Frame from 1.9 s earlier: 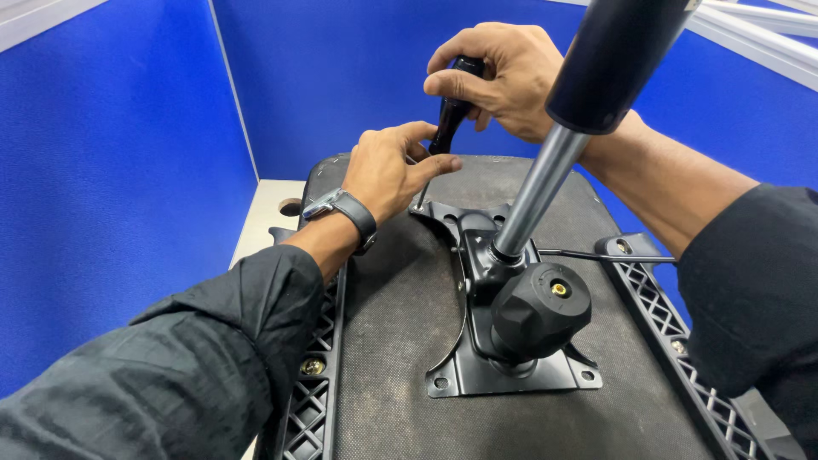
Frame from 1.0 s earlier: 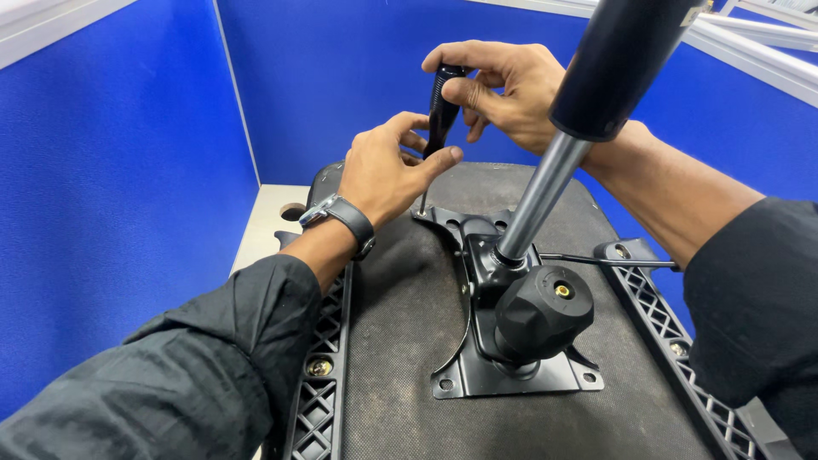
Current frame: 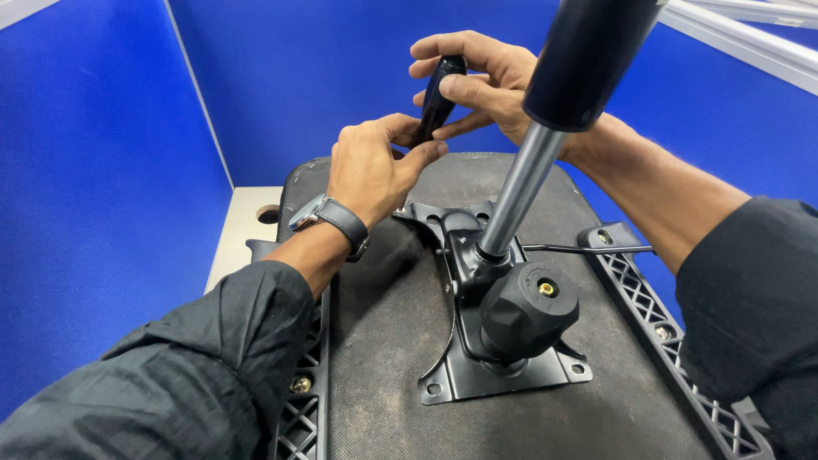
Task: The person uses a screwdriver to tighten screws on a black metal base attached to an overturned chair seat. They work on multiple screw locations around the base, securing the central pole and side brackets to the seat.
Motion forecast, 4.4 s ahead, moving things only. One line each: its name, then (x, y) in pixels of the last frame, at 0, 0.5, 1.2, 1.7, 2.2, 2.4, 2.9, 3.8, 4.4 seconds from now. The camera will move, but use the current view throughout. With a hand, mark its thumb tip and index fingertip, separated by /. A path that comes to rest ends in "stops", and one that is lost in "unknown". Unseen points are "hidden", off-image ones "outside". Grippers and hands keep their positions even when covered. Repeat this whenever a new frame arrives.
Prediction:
black-handled screwdriver: (428, 128) (419, 124) (406, 127) (404, 127) (411, 126) (414, 127) (430, 133) (557, 160) (560, 179)
small silver screw: (399, 211) (393, 214) (379, 220) (381, 218) (383, 219) (391, 217) (393, 220) (404, 226) (376, 245)
left hand: (444, 143)/(424, 128) (437, 146)/(411, 132) (416, 145)/(410, 129) (416, 159)/(408, 140) (394, 196)/(395, 176) (386, 215)/(390, 204) (398, 218)/(391, 218) (401, 233)/(396, 206) (421, 246)/(406, 215)
right hand: (446, 84)/(419, 50) (396, 83)/(403, 62) (410, 84)/(392, 51) (409, 78)/(395, 26) (398, 84)/(408, 60) (396, 83)/(419, 62) (410, 77)/(449, 92) (576, 161)/(554, 168) (541, 209)/(539, 208)

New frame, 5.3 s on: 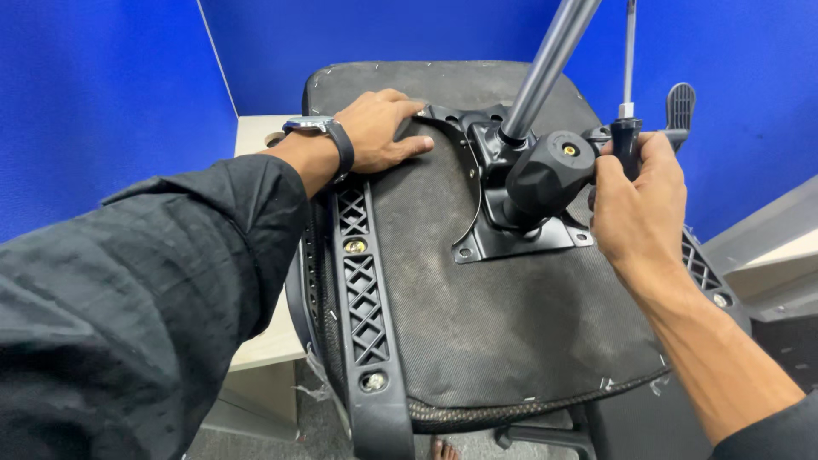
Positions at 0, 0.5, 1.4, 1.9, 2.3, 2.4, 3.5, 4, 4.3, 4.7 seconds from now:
black-handled screwdriver: (625, 124) (426, 169) (375, 217) (386, 212) (411, 207) (425, 195) (597, 94) (651, 95) (662, 99) (660, 60)
small silver screw: hidden hidden hidden hidden hidden hidden hidden (633, 118) (648, 113) (656, 88)
left hand: (431, 144)/(423, 105) (306, 123)/(296, 107) (284, 286)/(285, 283) (283, 280)/(283, 275) (317, 188)/(313, 180) (313, 175)/(306, 167) (578, 103)/(581, 103) (490, 73)/(490, 67) (488, 97)/(486, 88) (491, 109)/(487, 95)
right hand: (606, 153)/(607, 151) (421, 215)/(433, 194) (371, 235)/(379, 201) (387, 235)/(389, 201) (416, 231)/(419, 195) (433, 225)/(433, 180) (597, 123)/(590, 91) (646, 122)/(641, 112) (664, 119)/(661, 105) (673, 92)/(666, 79)

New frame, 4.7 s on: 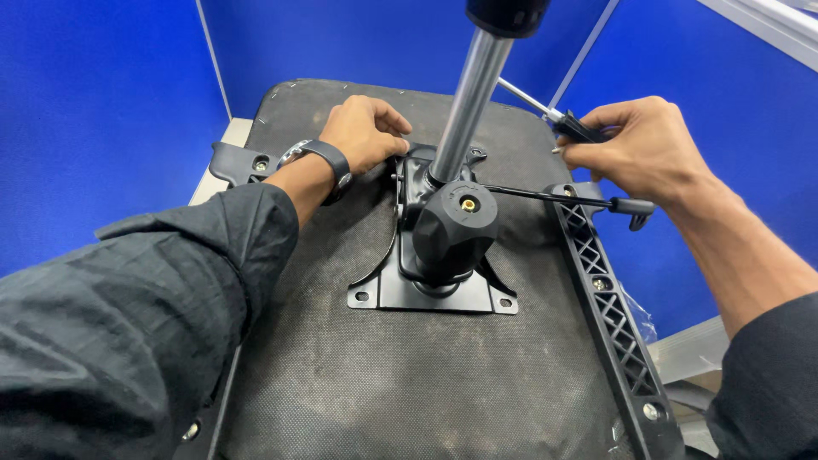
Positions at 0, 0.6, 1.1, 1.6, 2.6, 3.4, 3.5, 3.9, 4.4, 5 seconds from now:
black-handled screwdriver: (561, 121) (521, 105) (509, 111) (499, 113) (489, 124) (490, 122) (490, 122) (486, 124) (490, 121) (495, 131)
small silver screw: (557, 149) (498, 139) (483, 142) hidden hidden hidden hidden hidden hidden hidden
left hand: (403, 147)/(403, 132) (429, 131)/(430, 125) (467, 142)/(446, 134) (455, 147)/(445, 138) (455, 148)/(445, 140) (458, 139)/(440, 140) (460, 140)/(440, 144) (464, 143)/(437, 150) (460, 141)/(441, 147) (471, 142)/(447, 133)
right hand: (571, 156)/(568, 141) (505, 122)/(508, 131) (491, 127)/(494, 135) (480, 130)/(486, 139) (466, 138)/(476, 140) (467, 136)/(470, 139) (469, 136)/(472, 140) (469, 142)/(476, 145) (473, 135)/(477, 142) (479, 127)/(482, 139)

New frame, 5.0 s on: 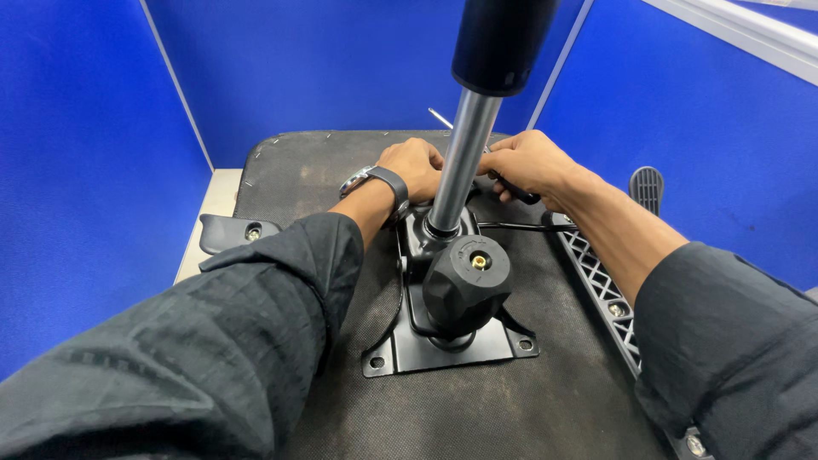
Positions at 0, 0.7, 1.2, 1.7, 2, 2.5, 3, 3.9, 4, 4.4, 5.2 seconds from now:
black-handled screwdriver: (491, 169) (533, 106) (523, 106) (514, 108) (513, 109) (507, 108) (504, 110) (499, 112) (501, 111) (515, 104) (508, 103)
small silver screw: hidden hidden (465, 185) (466, 186) (467, 187) (470, 187) (476, 185) (475, 189) (476, 190) (485, 188) (488, 187)
left hand: (468, 181)/(441, 172) (453, 163)/(443, 148) (459, 188)/(439, 180) (456, 188)/(444, 178) (461, 176)/(453, 163) (495, 130)/(482, 125) (516, 114)/(493, 106) (528, 109)/(501, 91) (532, 107)/(502, 89) (539, 102)/(511, 68) (539, 105)/(505, 68)
right hand: (475, 167)/(478, 177) (556, 86)/(575, 69) (532, 55)/(556, 22) (517, 53)/(537, 27) (514, 56)/(532, 29) (507, 64)/(523, 38) (523, 14)/(505, 46) (523, 46)/(511, 41) (525, 48)/(514, 37) (532, 42)/(534, 16) (527, 30)/(521, 20)

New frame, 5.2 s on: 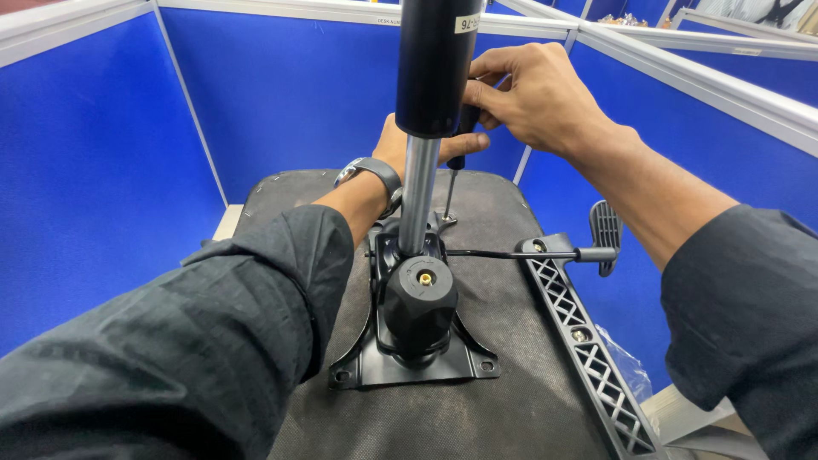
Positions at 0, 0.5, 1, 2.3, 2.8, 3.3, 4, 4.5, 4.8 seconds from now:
left hand: (487, 147)/(462, 116) (483, 146)/(463, 120) (499, 139)/(482, 114) (492, 135)/(472, 117) (484, 138)/(473, 112) (486, 145)/(469, 119) (477, 139)/(463, 127) (486, 149)/(468, 124) (489, 146)/(478, 124)
right hand: (463, 87)/(462, 78) (466, 83)/(455, 69) (470, 92)/(473, 85) (473, 99)/(466, 78) (478, 97)/(473, 78) (459, 90)/(476, 82) (473, 107)/(470, 83) (464, 100)/(480, 83) (461, 102)/(484, 89)

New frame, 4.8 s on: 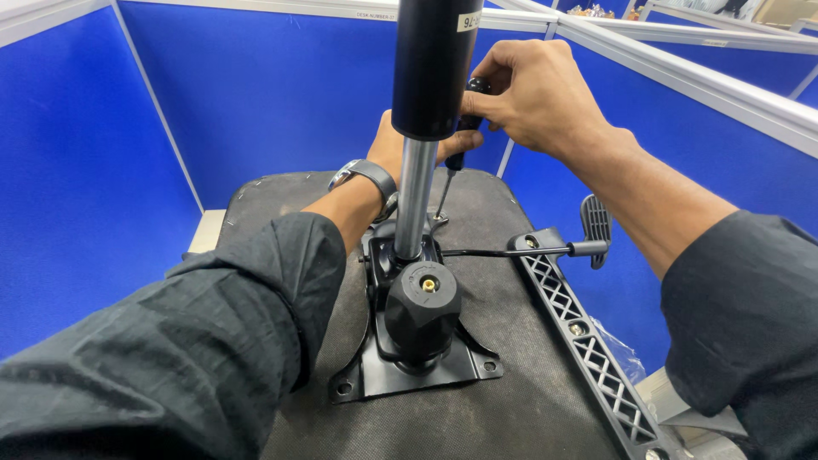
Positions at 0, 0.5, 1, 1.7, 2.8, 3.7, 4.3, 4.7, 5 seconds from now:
left hand: (484, 142)/(471, 120) (471, 134)/(453, 131) (492, 135)/(472, 107) (465, 133)/(446, 122) (471, 137)/(443, 134) (491, 146)/(457, 128) (482, 138)/(462, 128) (472, 143)/(461, 138) (492, 144)/(460, 123)
right hand: (456, 97)/(478, 84) (478, 96)/(464, 78) (459, 92)/(463, 81) (477, 98)/(455, 75) (456, 98)/(457, 100) (458, 92)/(481, 96) (466, 103)/(462, 90) (462, 100)/(470, 97) (468, 102)/(471, 94)

